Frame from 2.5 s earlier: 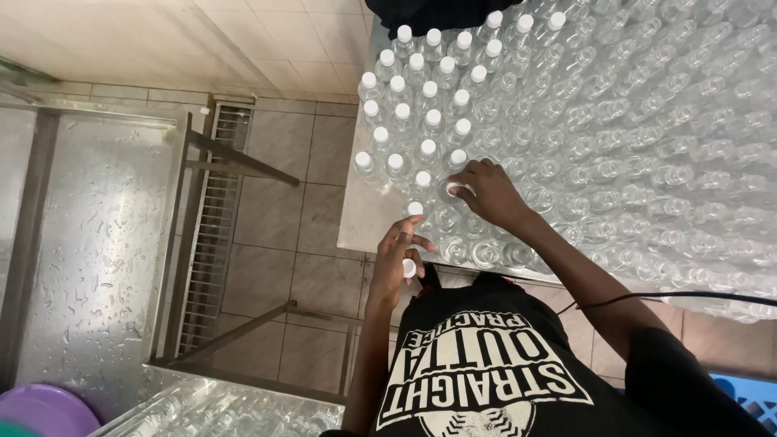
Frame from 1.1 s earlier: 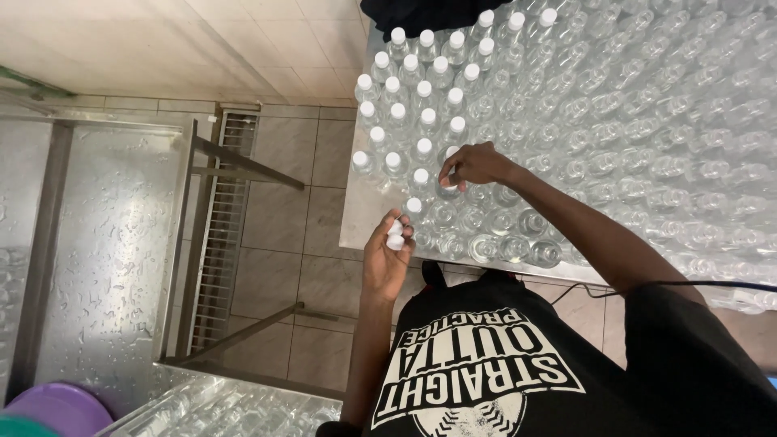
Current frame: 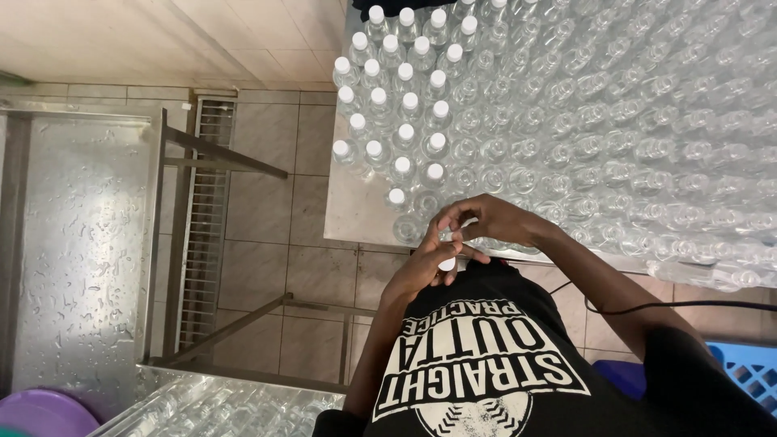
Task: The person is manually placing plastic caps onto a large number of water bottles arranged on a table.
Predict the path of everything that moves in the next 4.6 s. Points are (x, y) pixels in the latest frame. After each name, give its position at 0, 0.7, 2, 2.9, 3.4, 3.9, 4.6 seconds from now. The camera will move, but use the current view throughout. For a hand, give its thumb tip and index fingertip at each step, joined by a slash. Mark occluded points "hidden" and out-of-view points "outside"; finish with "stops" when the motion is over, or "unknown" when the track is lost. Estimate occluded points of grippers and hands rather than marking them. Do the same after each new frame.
white bottle cap: (446, 235) (430, 202) hidden (427, 200) hidden hidden hidden
white bottle cap: (447, 262) (373, 247) (391, 233) (405, 230) (404, 226) (402, 233) (393, 227)
left hand: (459, 244)/(457, 213) (374, 234)/(377, 217) (394, 237)/(386, 224) (406, 228)/(400, 218) (402, 234)/(400, 220) (404, 235)/(398, 224) (397, 239)/(390, 230)
right hand: (453, 238)/(444, 229) (427, 214)/(426, 197) (419, 216)/(416, 198) (408, 237)/(410, 226) (403, 234)/(402, 222) (397, 235)/(394, 229) (387, 229)/(386, 223)

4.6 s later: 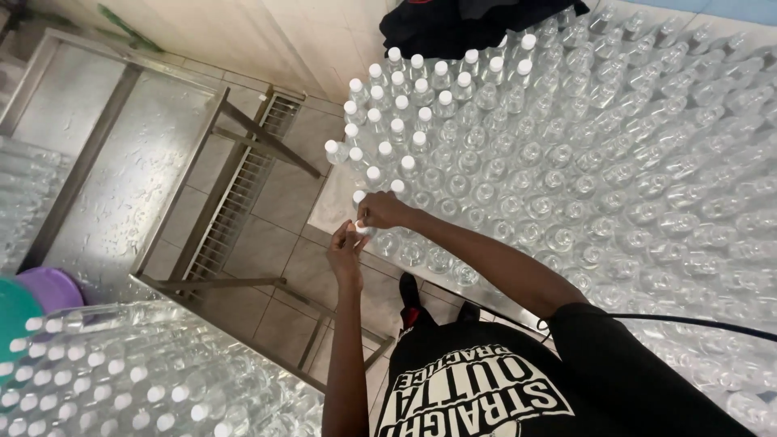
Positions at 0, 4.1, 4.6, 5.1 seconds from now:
bunch of white bottle caps: hidden (167, 427) (416, 309) (453, 295)
left hand: (352, 229)/(351, 222) outside/(166, 420) (413, 270)/(426, 269) (460, 259)/(472, 250)
right hand: (355, 225)/(358, 221) (388, 313)/(383, 301) (415, 304)/(410, 277) (457, 300)/(453, 275)

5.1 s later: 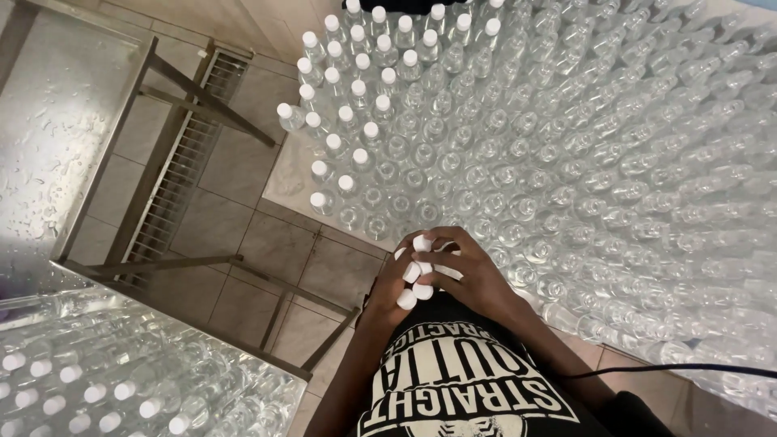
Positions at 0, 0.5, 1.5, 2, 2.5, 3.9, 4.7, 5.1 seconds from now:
bunch of white bottle caps: (415, 274) (377, 249) (346, 206) (372, 203) (380, 200) (361, 185) (357, 203) (358, 204)
white bottle cap: hidden (388, 209) (463, 72) (461, 46) (460, 54) (454, 48) stops
left hand: (423, 237)/(435, 227) (387, 208)/(402, 204) (356, 182)/(366, 183) (379, 181)/(385, 176) (388, 176)/(398, 173) (365, 167)/(362, 167) (358, 185)/(362, 182) (358, 185)/(363, 181)
right hand: (420, 281)/(415, 255) (385, 235)/(383, 218) (457, 80)/(464, 59) (456, 40)/(458, 46) (457, 44)/(454, 47) (496, 63)/(481, 63) outside outside

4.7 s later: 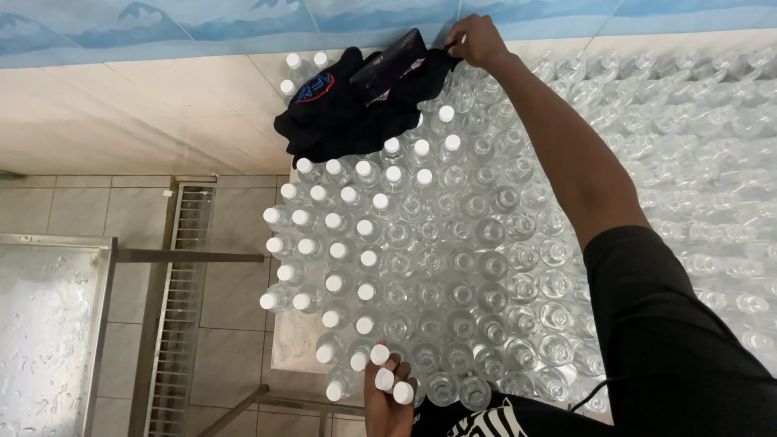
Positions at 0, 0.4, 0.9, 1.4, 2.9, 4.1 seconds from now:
bunch of white bottle caps: (387, 376) (388, 377) (389, 377) (390, 374) (414, 367) (400, 391)
white bottle cap: hidden hidden (482, 43) (475, 62) stops
left hand: (382, 355)/(383, 347) (381, 356)/(384, 345) (380, 356)/(385, 345) (382, 353)/(385, 342) (412, 344)/(414, 332) (391, 357)/(394, 346)
right hand: (446, 49)/(447, 46) (461, 20)/(470, 41) (473, 52)/(474, 39) (472, 70)/(468, 56) (444, 246)/(424, 228) (461, 87)/(464, 84)

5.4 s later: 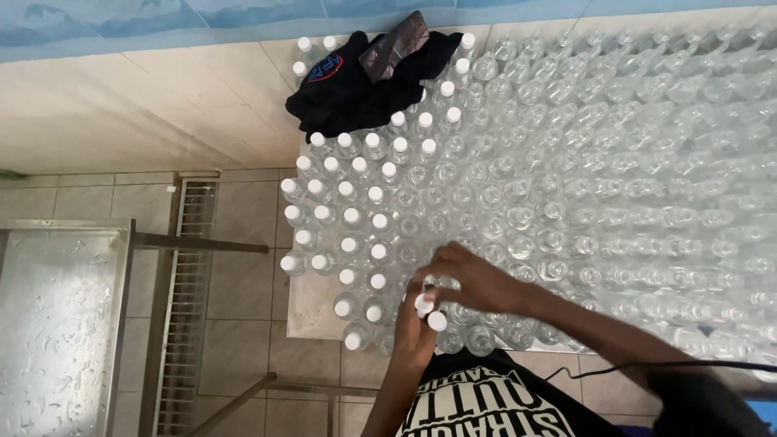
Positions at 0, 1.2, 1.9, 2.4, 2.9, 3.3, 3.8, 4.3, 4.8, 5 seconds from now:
bunch of white bottle caps: (430, 311) (386, 360) (400, 337) (409, 335) (413, 331) (429, 318) (416, 324) (423, 321) (450, 321) (448, 326)
left hand: (419, 279)/(432, 270) (363, 329)/(368, 313) (381, 303)/(386, 295) (390, 301)/(395, 294) (398, 299)/(401, 292) (427, 293)/(434, 285) (413, 301)/(418, 290) (416, 298)/(419, 294) (446, 303)/(447, 280) (440, 304)/(446, 283)
right hand: (427, 297)/(416, 276) (470, 90)/(477, 69) (471, 82)/(468, 81) (473, 82)/(470, 78) (442, 216)/(427, 206) (441, 352)/(436, 330) (475, 129)/(480, 112) (472, 107)/(478, 111) stops

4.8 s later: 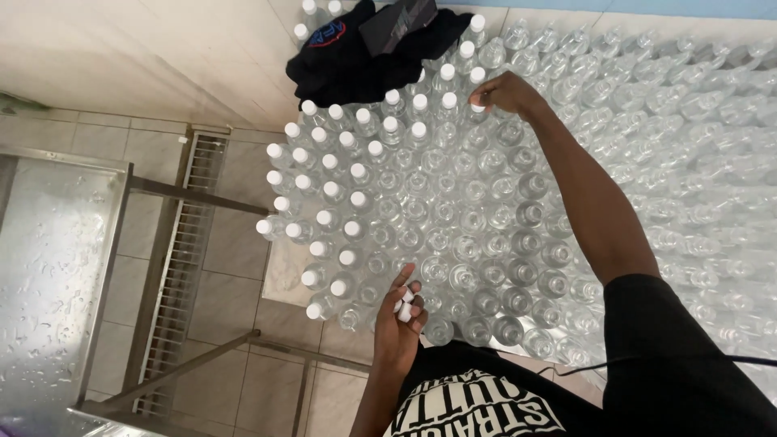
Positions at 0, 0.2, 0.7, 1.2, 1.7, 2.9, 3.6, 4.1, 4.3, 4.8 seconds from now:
bunch of white bottle caps: (404, 306) (399, 310) (385, 330) (349, 348) (356, 330) (385, 318) (391, 319) (386, 312) (390, 311) (383, 296)
white bottle cap: hidden hidden (389, 317) (447, 162) (444, 124) stops
white bottle cap: hidden hidden hidden hidden hidden (380, 297) (477, 133) (475, 130) stops
left hand: (403, 288)/(411, 267) (393, 288)/(407, 269) (382, 304)/(390, 280) (361, 322)/(353, 341) (355, 308)/(354, 320) (361, 282)/(415, 289) (403, 327)/(403, 297) (393, 311)/(392, 289) (398, 307)/(396, 288) (375, 300)/(374, 279)
right hand: (473, 99)/(470, 99) (471, 95)/(472, 97) (386, 330)/(386, 315) (440, 166)/(446, 151) (434, 126)/(446, 119) (397, 248)/(394, 241) (461, 143)/(473, 124) (466, 123)/(470, 127) (466, 123)/(471, 128) (468, 120)/(472, 122)

